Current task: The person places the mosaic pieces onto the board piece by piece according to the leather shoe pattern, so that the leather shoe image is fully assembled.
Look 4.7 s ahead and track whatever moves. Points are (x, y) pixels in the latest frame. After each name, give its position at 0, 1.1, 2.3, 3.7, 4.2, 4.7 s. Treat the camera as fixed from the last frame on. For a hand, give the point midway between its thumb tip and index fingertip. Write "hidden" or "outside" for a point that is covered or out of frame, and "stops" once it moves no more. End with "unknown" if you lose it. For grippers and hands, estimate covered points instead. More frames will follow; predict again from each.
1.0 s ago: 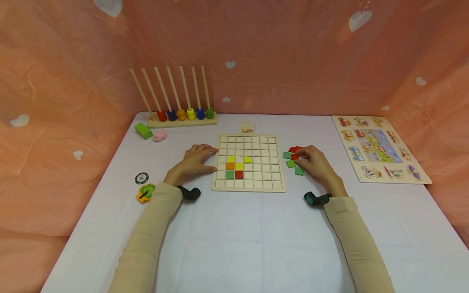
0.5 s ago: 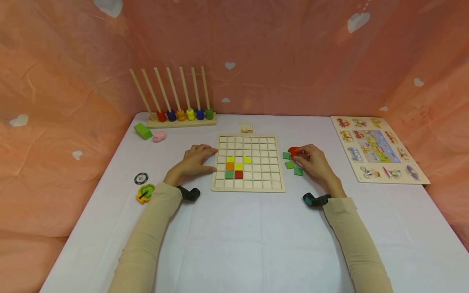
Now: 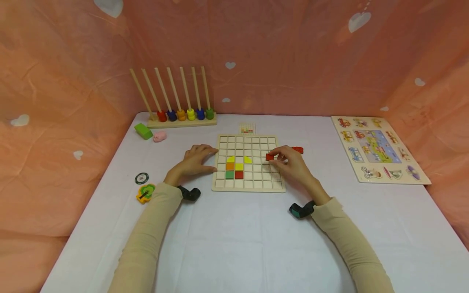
red square tile: (270, 157) (249, 174) stops
light green square tile: (290, 164) (290, 164) (290, 164) (259, 172) stops
right hand: (268, 160) (247, 178) (284, 163) (258, 175) (256, 178) (264, 168)

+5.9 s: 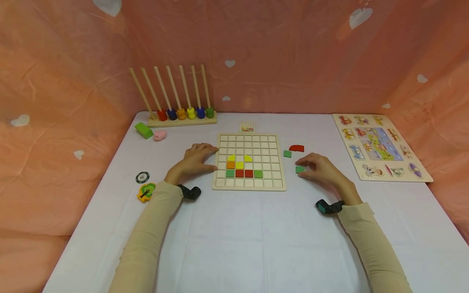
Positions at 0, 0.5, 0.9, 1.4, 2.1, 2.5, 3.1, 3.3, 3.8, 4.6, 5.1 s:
green square tile: (300, 169) (290, 166) (271, 171) (267, 174) stops
right hand: (295, 170) (286, 168) (269, 173) (267, 177) (274, 159) (291, 148) (297, 148) (297, 148) (297, 149) (285, 154) (276, 152)

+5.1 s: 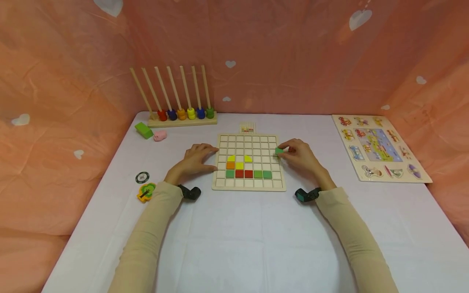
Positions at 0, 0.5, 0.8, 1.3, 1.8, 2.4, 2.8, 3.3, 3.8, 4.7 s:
green square tile: (279, 151) (252, 164) (249, 166) stops
red square tile: hidden (300, 149) (300, 149) (300, 149) (300, 149) (300, 149) (301, 149) (285, 146) (260, 164) (257, 166)
right hand: (276, 153) (251, 166) (248, 169) (246, 168) (255, 159) (293, 147) (297, 149) (282, 148) (257, 168) (258, 163)

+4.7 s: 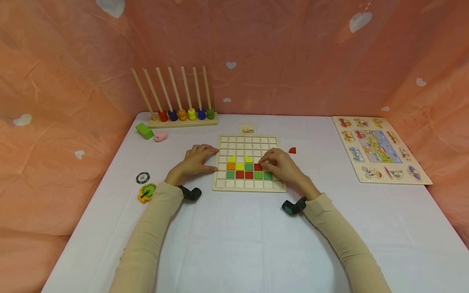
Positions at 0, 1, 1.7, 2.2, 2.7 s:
red quarter-circle tile: (292, 151) (293, 150) (293, 153) (268, 164) hidden
right hand: (259, 164) (289, 152) (288, 155) (266, 163) unknown

